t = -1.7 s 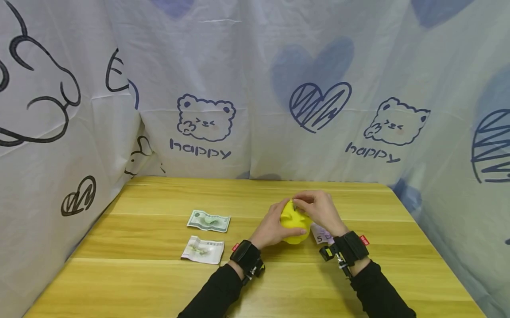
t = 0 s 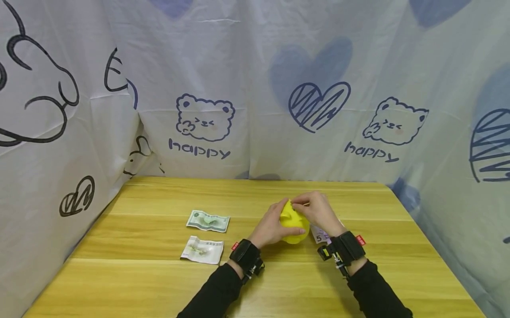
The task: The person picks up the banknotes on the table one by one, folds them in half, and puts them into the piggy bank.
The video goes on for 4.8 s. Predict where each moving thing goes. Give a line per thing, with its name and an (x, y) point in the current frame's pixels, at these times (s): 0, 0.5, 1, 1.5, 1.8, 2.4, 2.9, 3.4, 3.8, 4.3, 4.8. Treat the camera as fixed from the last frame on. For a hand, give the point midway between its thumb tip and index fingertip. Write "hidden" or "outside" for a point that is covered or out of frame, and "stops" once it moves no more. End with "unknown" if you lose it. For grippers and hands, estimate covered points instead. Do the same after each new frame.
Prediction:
right hand: (288, 201) (288, 202) (289, 201) (289, 202) (288, 203) (289, 202) (295, 200) (304, 204) (307, 209) (315, 212) (320, 213)

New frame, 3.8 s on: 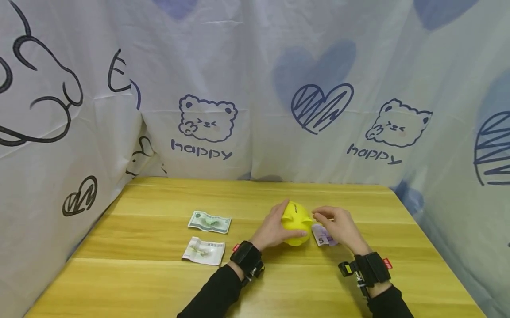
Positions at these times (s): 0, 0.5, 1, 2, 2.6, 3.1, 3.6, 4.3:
purple banknote: (324, 236) (324, 236) (324, 236) (324, 236) (330, 235) (329, 235) (332, 236) (335, 235)
left hand: (292, 211) (289, 208) (285, 214) (295, 222) (307, 232) (314, 240) (317, 240) (315, 237)
right hand: (309, 211) (317, 214) (322, 215) (326, 221) (328, 222) (334, 223) (336, 219) (332, 222)

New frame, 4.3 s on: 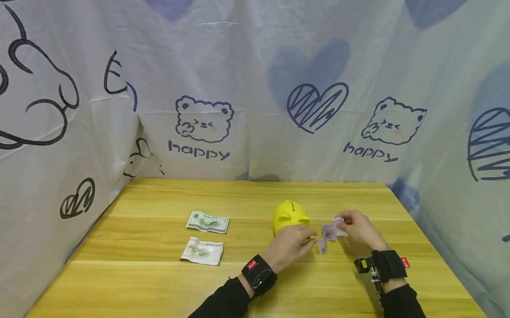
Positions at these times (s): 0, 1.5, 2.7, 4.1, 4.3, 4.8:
purple banknote: (330, 232) (324, 227) (317, 230) (316, 226) (315, 226) (316, 234)
left hand: (313, 235) (313, 229) (314, 226) (315, 226) (313, 225) (308, 223)
right hand: (329, 220) (322, 217) (311, 214) (314, 219) (314, 221) (315, 224)

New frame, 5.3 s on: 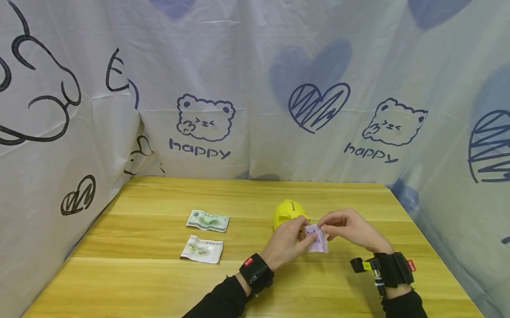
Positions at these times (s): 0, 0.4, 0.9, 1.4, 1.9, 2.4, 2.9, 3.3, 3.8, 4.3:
left hand: (308, 228) (307, 230) (307, 229) (306, 225) (308, 227) (309, 229) (309, 234) (312, 239) (311, 239) (308, 236)
right hand: (314, 224) (310, 229) (310, 229) (308, 225) (305, 224) (303, 227) (305, 226) (309, 218) stops

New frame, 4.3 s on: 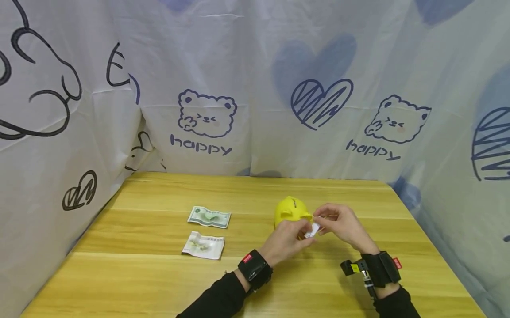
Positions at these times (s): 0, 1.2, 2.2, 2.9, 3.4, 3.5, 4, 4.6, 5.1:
purple banknote: (313, 230) (318, 222) (314, 211) (313, 210) (316, 209) (316, 209) (321, 209) (315, 205) (311, 200)
left hand: (309, 233) (308, 228) (304, 221) (304, 220) (291, 207) (289, 206) (289, 201) (288, 205) (289, 206)
right hand: (308, 215) (309, 216) (304, 210) (304, 210) (307, 207) (308, 207) (311, 205) (305, 201) (301, 197)

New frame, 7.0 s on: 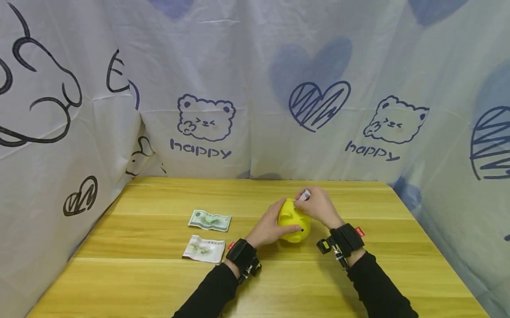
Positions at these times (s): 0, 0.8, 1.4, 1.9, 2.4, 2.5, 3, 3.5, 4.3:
purple banknote: (304, 197) (298, 196) (296, 199) (296, 200) (296, 201) (296, 201) (295, 202) (295, 205) hidden
right hand: (293, 199) (288, 199) (290, 190) (290, 188) (290, 190) (291, 190) (290, 191) (289, 194) (291, 197)

